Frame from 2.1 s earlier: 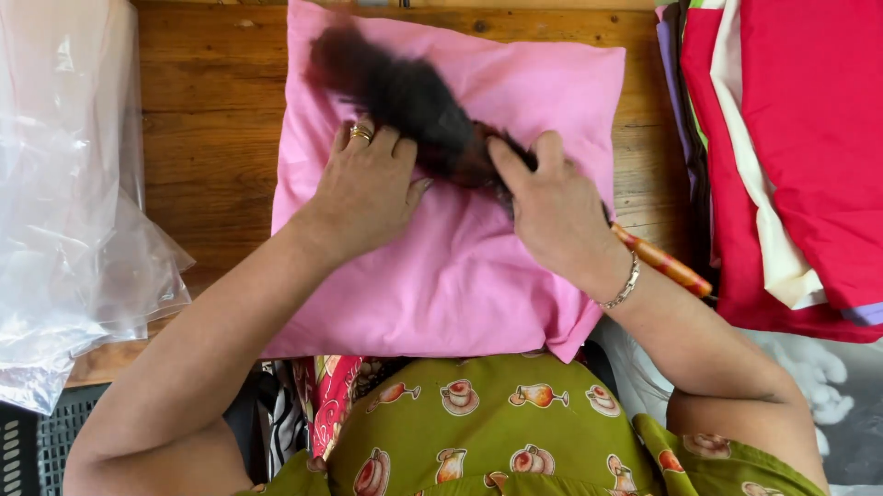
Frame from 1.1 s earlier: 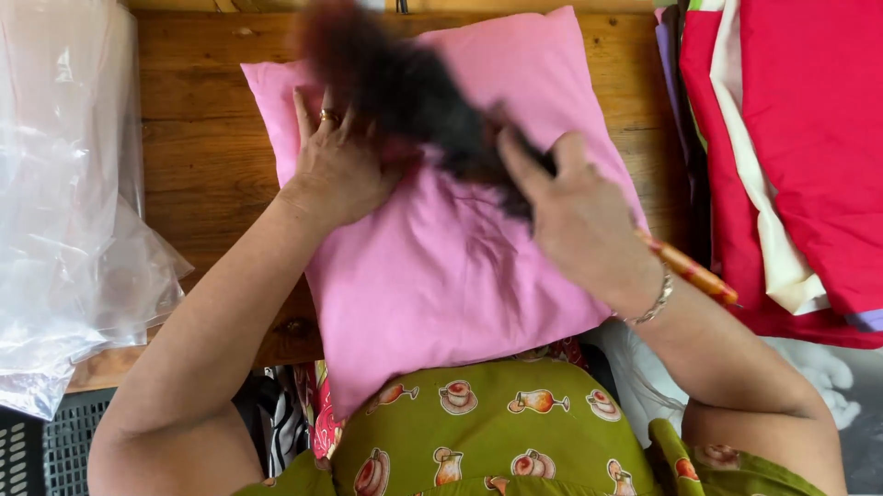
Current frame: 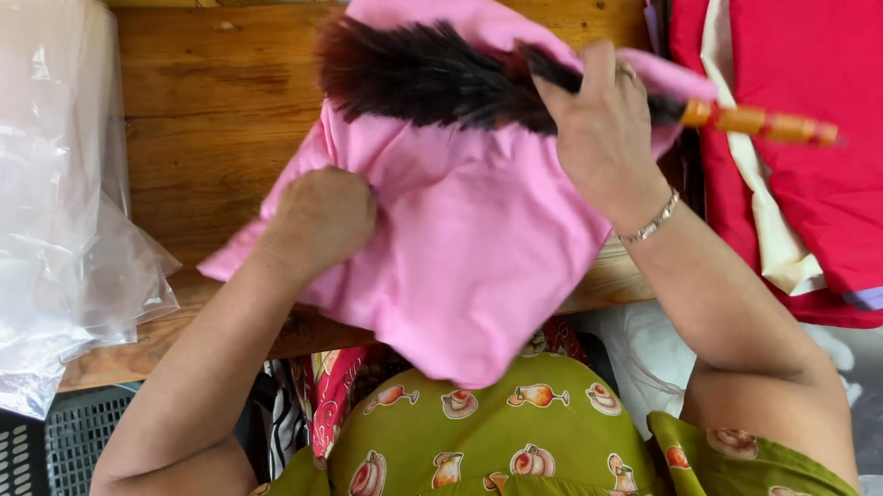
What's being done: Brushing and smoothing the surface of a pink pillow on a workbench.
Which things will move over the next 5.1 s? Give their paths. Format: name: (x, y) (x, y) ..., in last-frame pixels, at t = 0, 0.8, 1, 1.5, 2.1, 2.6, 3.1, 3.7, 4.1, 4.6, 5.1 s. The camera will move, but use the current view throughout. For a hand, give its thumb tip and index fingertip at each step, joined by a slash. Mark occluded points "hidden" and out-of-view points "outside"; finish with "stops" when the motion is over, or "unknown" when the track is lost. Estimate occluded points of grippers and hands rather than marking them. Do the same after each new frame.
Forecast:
pink pillow: (455, 190) (482, 175) (484, 173) (434, 196) (449, 177) (446, 172) (454, 163) (436, 145) (435, 160) stops
feather duster with orange handle: (545, 94) (622, 86) (499, 148) (521, 135) (476, 196) (471, 175) (489, 174) (538, 145) (555, 191) (497, 111) (602, 94)
left hand: (368, 198)/(346, 216) (419, 195)/(403, 170) (446, 187)/(426, 164) (382, 126)/(319, 72) (416, 136)/(363, 54) (407, 130)/(336, 44) (471, 201)/(405, 134) (301, 75)/(314, 53) (406, 134)/(383, 89) (435, 164)/(426, 95) (439, 176)/(431, 114)
right hand: (557, 94)/(533, 78) (651, 123)/(640, 70) (539, 179)/(512, 135) (564, 177)/(543, 125) (519, 218)/(481, 184) (516, 195)/(476, 162) (533, 212)/(507, 167) (573, 171)/(551, 134) (580, 204)/(558, 177) (534, 154)/(505, 95) (622, 138)/(608, 78)

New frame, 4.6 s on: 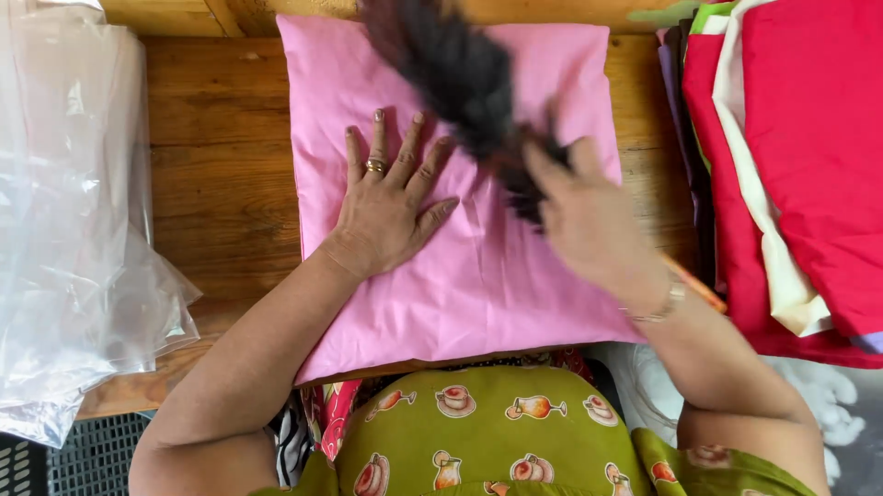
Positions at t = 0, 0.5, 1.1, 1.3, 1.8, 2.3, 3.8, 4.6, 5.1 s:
pink pillow: (458, 193) (459, 196) (461, 197) (464, 203) (435, 216) (466, 206) (460, 203) (461, 201) (455, 209)
feather duster with orange handle: (517, 154) (619, 139) (488, 216) (572, 157) (533, 166) (500, 159) (652, 144) (592, 148) (575, 193)
left hand: (455, 203)/(448, 135) (458, 214)/(452, 154) (463, 237)/(453, 197) (458, 236)/(438, 174) (480, 255)/(425, 217) (458, 255)/(436, 190) (416, 184)/(378, 121) (444, 201)/(435, 144) (434, 229)/(377, 212)
right hand: (552, 197)/(526, 140) (637, 181)/(626, 125) (529, 238)/(490, 213) (591, 194)/(583, 150) (562, 195)/(559, 181) (492, 192)/(501, 127) (657, 184)/(649, 126) (616, 180)/(604, 142) (601, 227)/(587, 189)

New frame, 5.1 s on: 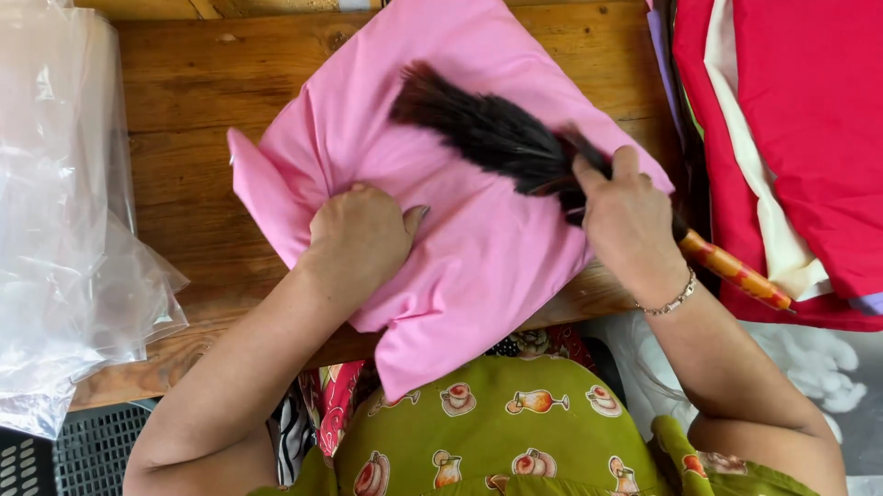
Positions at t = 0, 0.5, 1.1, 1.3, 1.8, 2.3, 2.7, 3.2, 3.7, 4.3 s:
pink pillow: (444, 190) (428, 192) (413, 210) (409, 209) (429, 215) (441, 209) (443, 211) (441, 206) (436, 226) (406, 220)
feather duster with orange handle: (566, 168) (619, 146) (525, 149) (521, 146) (511, 155) (517, 159) (536, 168) (567, 143) (532, 119) (510, 246)
left hand: (424, 211)/(365, 196) (439, 202)/(402, 128) (403, 142)/(366, 86) (402, 140)/(375, 74) (431, 161)/(400, 99) (435, 154)/(408, 100) (438, 149)/(411, 88) (429, 152)/(402, 87) (415, 197)/(361, 195) (433, 172)/(395, 169)
right hand: (593, 201)/(577, 163) (632, 175)/(620, 133) (552, 171)/(534, 129) (550, 166)/(521, 121) (540, 183)/(514, 140) (527, 200)/(521, 147) (585, 207)/(550, 152) (555, 179)/(580, 133) (563, 157)/(564, 133) (521, 289)/(539, 240)

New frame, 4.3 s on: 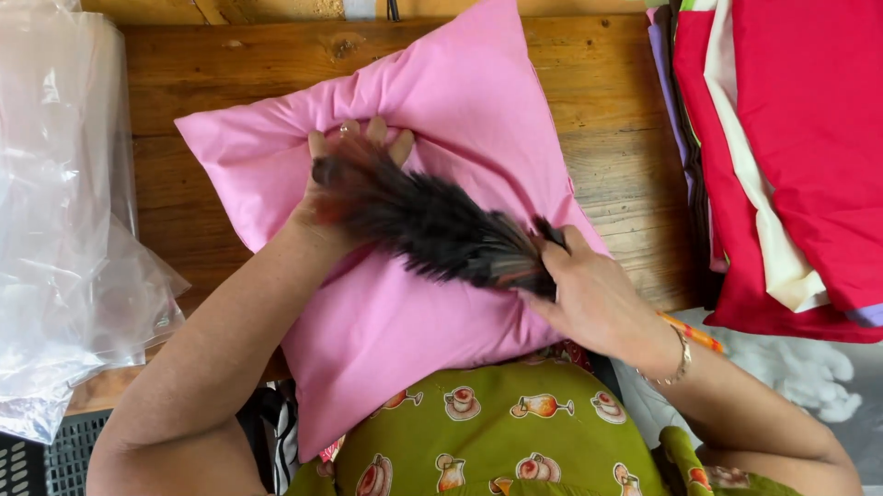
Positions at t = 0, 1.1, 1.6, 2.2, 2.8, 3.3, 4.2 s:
pink pillow: (407, 227) (451, 205) (447, 184) (456, 182) (454, 190) (448, 188) (447, 187)
feather duster with orange handle: (510, 255) (617, 121) (551, 144) (472, 196) (498, 221) (475, 216) (539, 173)
left hand: (435, 181)/(397, 177) (425, 164)/(406, 112) (446, 195)/(400, 119) (455, 210)/(421, 144) (461, 229)/(411, 158) (455, 238)/(413, 139) (456, 243)/(417, 138)
right hand: (521, 298)/(539, 249) (640, 161)/(627, 103) (587, 199)/(570, 152) (513, 241)/(475, 201) (538, 262)/(506, 224) (504, 262)/(474, 227) (589, 235)/(603, 227)

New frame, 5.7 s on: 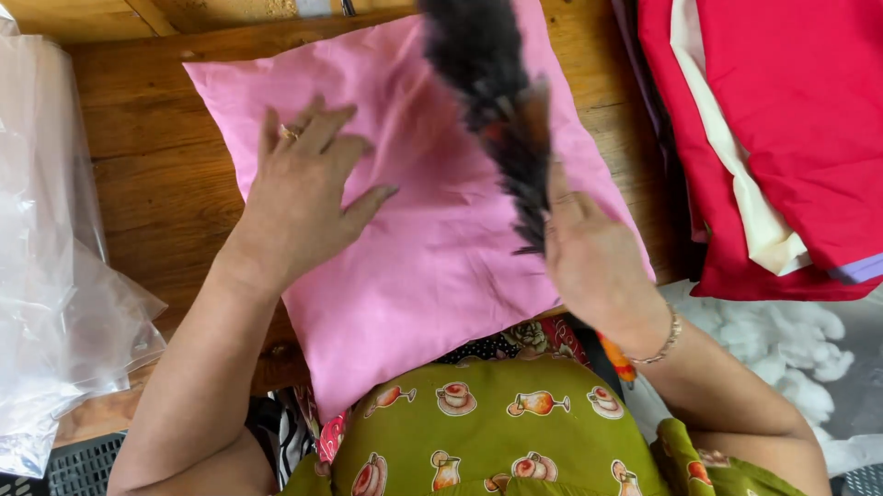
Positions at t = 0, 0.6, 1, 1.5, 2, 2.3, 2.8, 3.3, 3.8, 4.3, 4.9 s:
pink pillow: (428, 196) (426, 197) (416, 198) (431, 206) (448, 173) (491, 187) (494, 181) (485, 179) (452, 178) (464, 186) (471, 198)
feather duster with orange handle: (521, 152) (539, 149) (589, 131) (536, 201) (511, 132) (529, 150) (555, 133) (556, 139) (529, 146) (525, 156) (512, 147)
left hand: (390, 193)/(370, 152) (414, 198)/(378, 132) (413, 197)/(366, 138) (421, 197)/(358, 174) (435, 234)/(424, 193) (453, 201)/(460, 161) (438, 176)/(411, 123) (409, 168)/(398, 154) (445, 218)/(414, 133) (439, 163)/(400, 114) (421, 187)/(405, 133)
right hand: (547, 221)/(539, 172) (572, 234)/(557, 171) (596, 192)/(601, 152) (582, 268)/(564, 226) (546, 178)/(512, 138) (577, 219)/(560, 156) (581, 201)/(578, 143) (581, 205)/(578, 154) (569, 215)/(567, 161) (556, 223)/(548, 178) (561, 209)/(547, 160)

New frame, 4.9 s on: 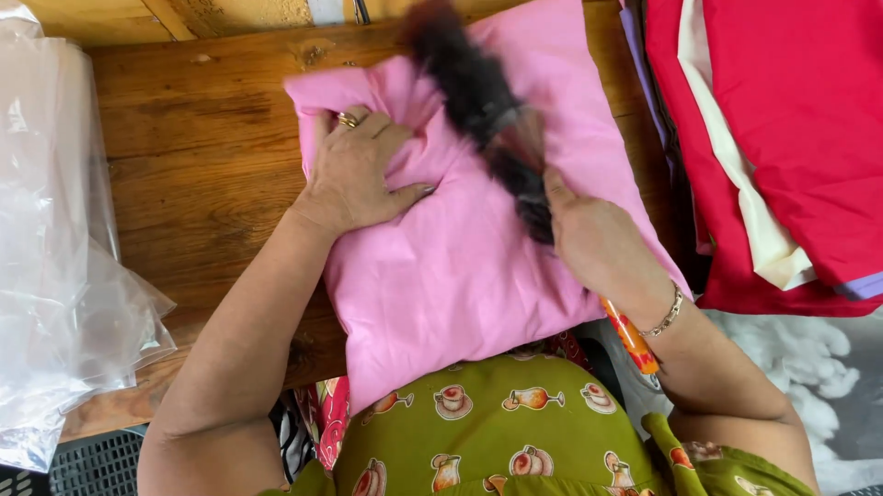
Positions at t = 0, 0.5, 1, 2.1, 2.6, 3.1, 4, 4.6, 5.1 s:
pink pillow: (476, 204) (461, 195) (438, 187) (430, 216) (434, 217) (433, 222) (440, 189) (444, 182) (403, 206)
feather duster with orange handle: (517, 154) (599, 123) stops
left hand: (427, 193)/(412, 139) (353, 155)/(370, 145) (413, 189)/(378, 105) (368, 160)/(361, 120) (387, 172)/(372, 110) (396, 186)/(374, 130) (430, 222)/(421, 142) (445, 199)/(427, 148) (457, 229)/(448, 163)
right hand: (565, 216)/(553, 168) (606, 189)/(616, 138) (632, 177)/(630, 135) (399, 150)/(387, 113) (431, 152)/(426, 123) (427, 177)/(421, 147) (471, 172)/(478, 124) (435, 326)/(422, 281) (491, 215)/(485, 202)

